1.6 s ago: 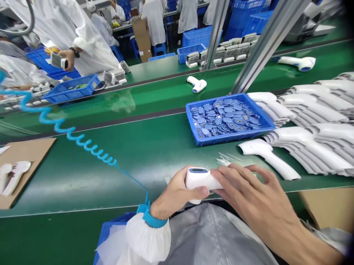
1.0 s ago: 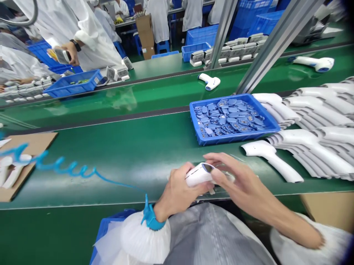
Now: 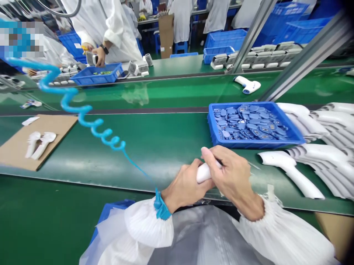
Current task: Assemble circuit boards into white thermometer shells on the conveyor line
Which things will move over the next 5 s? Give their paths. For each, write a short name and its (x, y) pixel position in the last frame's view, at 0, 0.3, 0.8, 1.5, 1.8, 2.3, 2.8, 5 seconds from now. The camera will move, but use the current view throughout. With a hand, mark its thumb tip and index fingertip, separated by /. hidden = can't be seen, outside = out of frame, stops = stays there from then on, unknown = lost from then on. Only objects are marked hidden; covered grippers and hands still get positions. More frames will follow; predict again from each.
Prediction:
white thermometer with blue trim: (206, 172) (200, 171) (180, 159) (192, 158) (193, 158) (194, 159) (197, 163) (182, 87)
left hand: (218, 182)/(209, 172) (203, 171)/(195, 172) (189, 155)/(186, 151) (214, 154)/(211, 143) (214, 153)/(212, 142) (218, 155)/(216, 145) (213, 159)/(212, 161) (140, 110)/(136, 110)
right hand: (206, 151)/(211, 169) (213, 131)/(214, 144) (229, 119)/(219, 119) (222, 147)/(213, 141) (226, 145)/(215, 137) (221, 148)/(208, 139) (224, 153)/(215, 152) (153, 145)/(152, 141)

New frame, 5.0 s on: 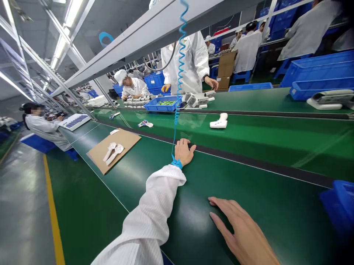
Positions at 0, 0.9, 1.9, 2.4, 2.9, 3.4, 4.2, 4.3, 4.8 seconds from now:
white thermometer body with circuit board: (145, 124) (173, 118) hidden hidden hidden hidden hidden hidden hidden
left hand: (195, 145)/(190, 144) (166, 120)/(164, 123) unknown
right hand: (214, 210)/(210, 200) (197, 180)/(193, 175) unknown

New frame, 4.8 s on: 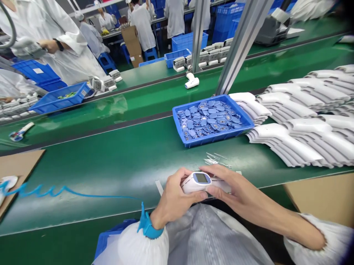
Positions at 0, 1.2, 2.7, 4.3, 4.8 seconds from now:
white thermometer body with circuit board: (202, 183) (160, 165) (177, 160) (115, 111) (125, 90)
white thermometer body with circuit board: (21, 132) (21, 132) (21, 132) (21, 132) (67, 109)
left hand: (209, 193)/(197, 180) (154, 172)/(152, 162) (176, 159)/(177, 153) (101, 109)/(106, 123) (85, 122)/(77, 122)
right hand: (204, 185)/(198, 170) (191, 126)/(191, 123) (177, 155)/(173, 153) unknown

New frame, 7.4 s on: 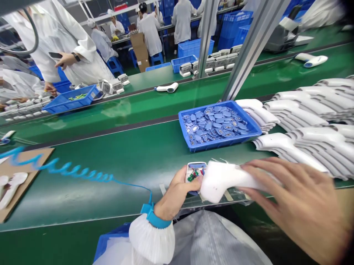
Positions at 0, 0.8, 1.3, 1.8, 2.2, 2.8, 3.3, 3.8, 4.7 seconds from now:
white thermometer body with circuit board: (197, 177) (212, 185) (211, 196) (192, 192) (190, 193) (185, 201) (165, 163) (172, 173) (182, 172)
white thermometer shell half: (235, 179) (213, 189) (209, 199) hidden hidden hidden hidden hidden hidden
left hand: (207, 177)/(205, 167) (211, 192)/(198, 177) (199, 204)/(193, 179) (206, 199)/(198, 188) (201, 196)/(196, 185) (203, 198)/(196, 185) (160, 169)/(158, 166) (178, 155)/(182, 158) (175, 157)/(173, 171)
right hand: (247, 180)/(245, 169) (215, 189)/(217, 196) (213, 204)/(199, 194) (193, 172)/(199, 182) (187, 162)/(199, 184) (182, 168)/(197, 189) (192, 136)/(191, 133) (184, 145)/(183, 144) (194, 179)/(191, 173)

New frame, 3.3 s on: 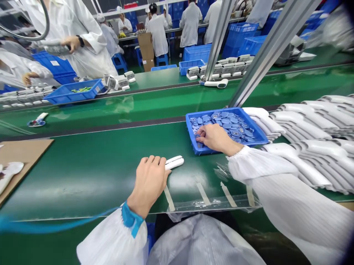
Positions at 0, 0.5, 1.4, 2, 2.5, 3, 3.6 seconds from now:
white thermometer body with circuit board: (171, 163) (184, 176) (192, 174) (194, 172) (185, 181) (184, 183) (196, 186)
small blue oval cap: hidden (193, 146) hidden hidden hidden hidden (221, 199)
left hand: (165, 170)/(163, 166) (188, 156)/(189, 160) (183, 158)/(180, 172) (189, 161)/(188, 163) (175, 149)/(177, 165) (173, 148)/(175, 165) (203, 190)/(188, 172)
right hand: (198, 139)/(197, 136) (196, 147)/(192, 146) (202, 182)/(199, 176) (205, 172)/(203, 188) (186, 187)/(187, 185) (184, 188)/(189, 190) (203, 193)/(194, 183)

